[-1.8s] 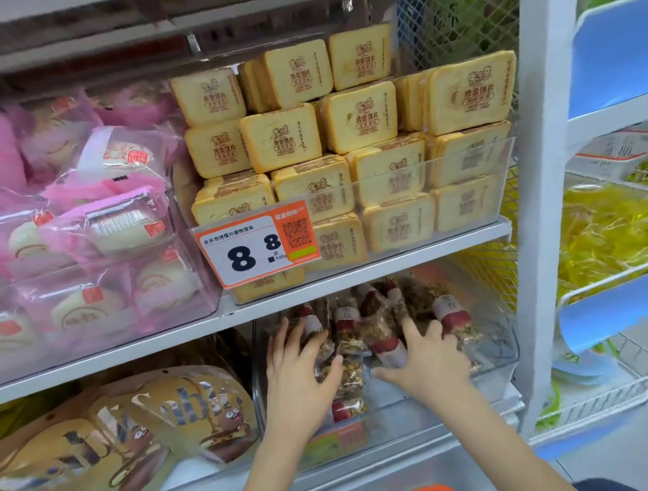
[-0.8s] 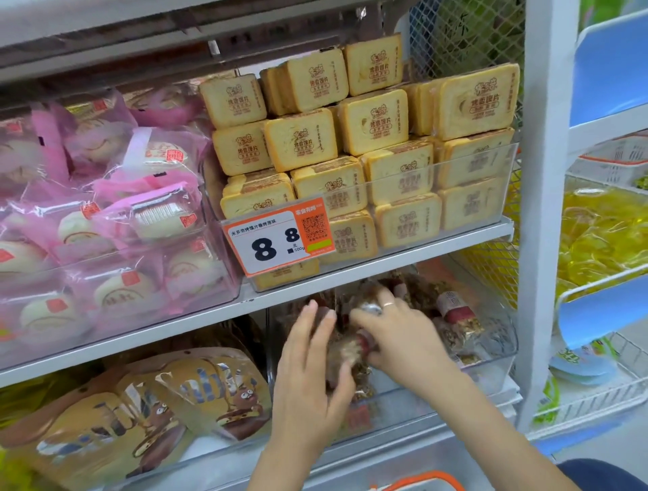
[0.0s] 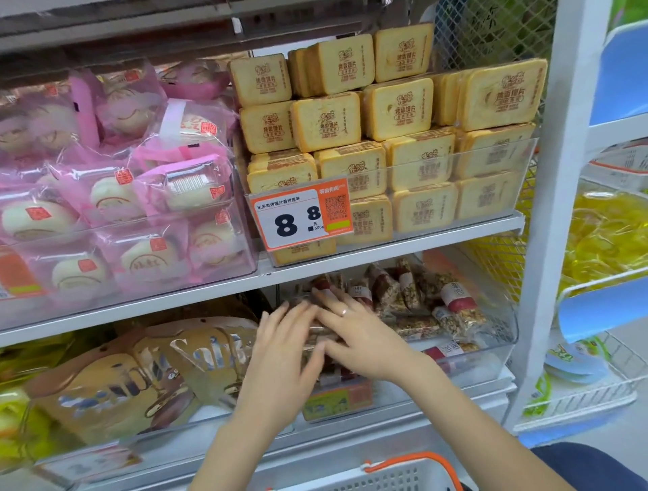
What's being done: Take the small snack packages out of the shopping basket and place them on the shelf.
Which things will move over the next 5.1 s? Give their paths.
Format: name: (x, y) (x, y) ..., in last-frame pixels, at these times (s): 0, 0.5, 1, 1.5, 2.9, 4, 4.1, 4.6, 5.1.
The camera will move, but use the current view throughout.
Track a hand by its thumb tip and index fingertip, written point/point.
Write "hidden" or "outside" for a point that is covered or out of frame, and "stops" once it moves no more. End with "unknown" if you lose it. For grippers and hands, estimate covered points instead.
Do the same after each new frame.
nut bar with red and white label: (340, 347) (342, 353) (318, 372) stops
nut bar in clear wrapper: (361, 312) (349, 315) hidden hidden (354, 323) stops
nut bar with red and white label: hidden hidden hidden hidden (405, 341) (419, 331) (418, 328) (427, 347) (414, 335)
left hand: (317, 337)/(317, 310) (351, 308)/(324, 272) (428, 304)/(414, 260) (393, 305)/(407, 264) (376, 296)/(383, 283) (406, 294)/(399, 284) (406, 280)/(402, 274) (428, 271)/(418, 275) (380, 279)/(384, 285)
right hand: (317, 336)/(302, 296) (439, 290)/(452, 263) (445, 352)/(424, 305) (431, 326)/(436, 281) (377, 315)/(372, 275) (425, 341)/(427, 311) (425, 341)/(417, 294) (417, 320)/(420, 283) (406, 332)/(402, 306)

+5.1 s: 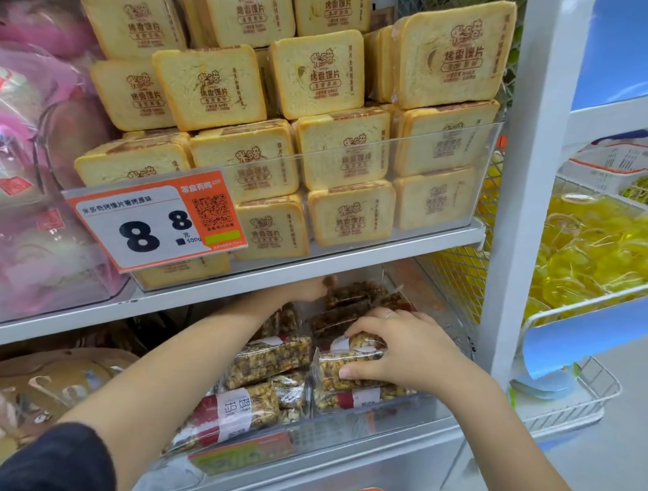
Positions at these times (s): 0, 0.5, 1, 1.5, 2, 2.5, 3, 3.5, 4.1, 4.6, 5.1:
nut bar with red and white label: (349, 368) (355, 368) (352, 368) (356, 369) (357, 373) (360, 378) (359, 378) (362, 380) (374, 366) (356, 385) (356, 385)
nut bar with red and white label: (352, 345) (352, 342) (351, 343) (351, 343) (352, 344) (350, 347) (351, 346) (352, 347) (369, 339) (386, 346) (388, 348)
left hand: (328, 289)/(332, 297) (327, 303)/(332, 290) (323, 305)/(323, 284) (340, 306)/(338, 290) (334, 333)/(330, 320) (323, 308)/(337, 280) (338, 325)/(338, 290) (342, 317)/(353, 285) (359, 324)/(358, 321) (331, 295)/(331, 292) (340, 310)/(335, 310)
right hand: (336, 368)/(341, 330) (339, 363)/(342, 329) (337, 367)/(342, 331) (342, 367)/(343, 330) (343, 370)/(341, 332) (348, 376)/(343, 336) (349, 376)/(340, 334) (348, 374)/(344, 333) (367, 383)/(367, 323) (383, 361)/(387, 314) (383, 364)/(393, 342)

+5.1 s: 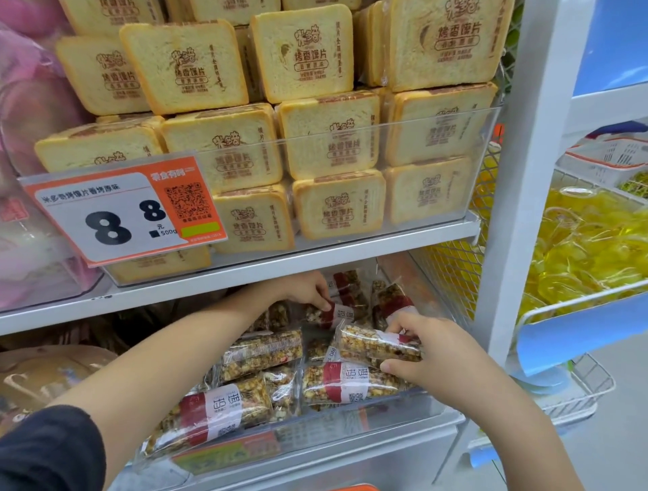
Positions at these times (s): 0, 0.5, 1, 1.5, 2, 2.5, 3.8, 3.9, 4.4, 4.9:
nut bar in clear wrapper: (259, 353) (259, 353) (259, 353) (259, 353) (259, 353) (259, 353) (275, 355) (276, 355) (270, 344) (270, 341)
nut bar with red and white label: (379, 344) (379, 347) (379, 347) (379, 345) (380, 347) (378, 348) (361, 346) (364, 341) (351, 335) (324, 351)
left hand: (333, 305)/(327, 304) (326, 311)/(334, 303) (321, 328)/(328, 306) (345, 284)/(341, 283) (330, 325)/(350, 287) (332, 322)/(356, 311) (279, 358)/(289, 333) (276, 356)/(283, 333) (264, 347)/(276, 328) (286, 364)/(291, 319)
right hand: (374, 361)/(384, 338) (375, 366)/(383, 342) (374, 367)/(382, 345) (375, 366)/(385, 346) (375, 368)/(386, 347) (376, 370)/(387, 350) (350, 364)/(373, 319) (343, 374)/(382, 315) (350, 372)/(387, 307) (353, 301)/(368, 259)

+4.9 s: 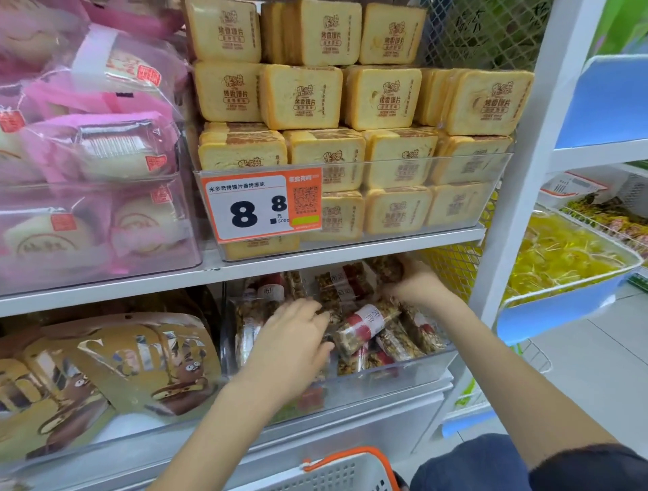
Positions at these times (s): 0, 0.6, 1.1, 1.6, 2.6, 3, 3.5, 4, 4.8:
nut bar with red and white label: hidden hidden (358, 336) (358, 336) (378, 333) (375, 335) (373, 338) (398, 336) (362, 341)
left hand: (335, 333)/(333, 299) (356, 344)/(359, 296) (324, 271)/(323, 267) (327, 288)/(321, 279) (348, 337)/(372, 310) (359, 332)/(373, 321) (349, 334)/(369, 326) (394, 357)/(387, 337) (365, 391)/(361, 374)
right hand: (374, 289)/(383, 256) (381, 350)/(396, 291) (375, 351)/(412, 309) (364, 294)/(362, 254) (409, 295)/(397, 289) (404, 292)/(398, 284) (402, 293)/(393, 288) (405, 293)/(394, 288) (375, 356)/(373, 345)

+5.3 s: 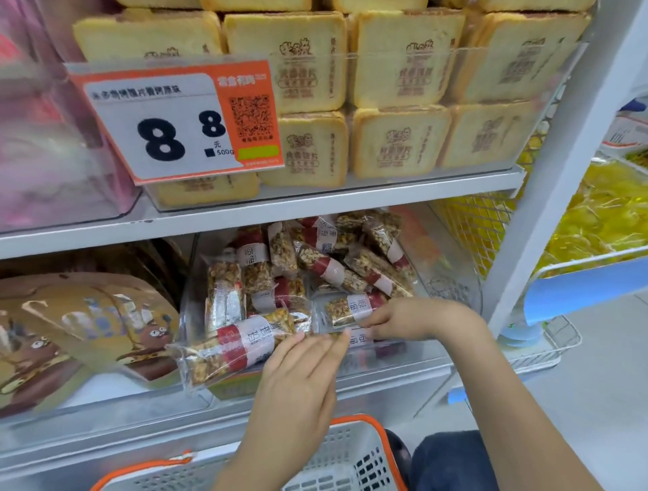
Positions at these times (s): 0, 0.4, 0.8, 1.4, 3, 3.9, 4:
left hand: (329, 380)/(348, 337) (326, 386)/(346, 337) (326, 393)/(346, 336) (328, 367)/(349, 327) (346, 234)/(344, 233) (340, 232)/(340, 236) (346, 232)/(333, 238)
right hand: (365, 331)/(356, 323) (380, 324)/(368, 294) (337, 278)/(351, 246) (348, 277)/(347, 259) (393, 248)/(368, 231) (398, 243)/(385, 209) (383, 245)/(387, 204)

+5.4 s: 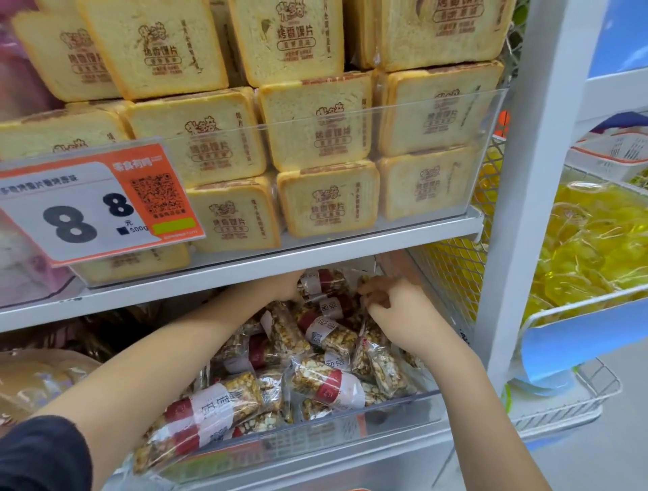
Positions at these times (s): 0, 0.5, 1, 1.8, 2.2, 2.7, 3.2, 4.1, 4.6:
nut bar with red and white label: (324, 282) (329, 281) (326, 282) (327, 276) (348, 293) (328, 284) (346, 292) (321, 279) (321, 279)
nut bar with red and white label: (287, 332) (287, 332) (287, 332) (287, 332) (287, 332) (287, 332) (287, 332) (305, 330) (311, 322)
left hand: (308, 300)/(310, 264) (313, 299)/(317, 275) (304, 292)/(307, 273) (326, 285)/(320, 283) (345, 268)/(339, 269) (329, 304)/(334, 257) (341, 317)/(336, 286) (297, 334)/(308, 305) (321, 302)/(318, 301)
right hand: (372, 296)/(356, 288) (374, 294)/(356, 286) (374, 295)/(355, 287) (375, 292)/(355, 283) (337, 308)/(345, 270) (361, 270)/(380, 239) (375, 271)/(380, 247) (345, 347)/(366, 282) (380, 276)/(386, 257)

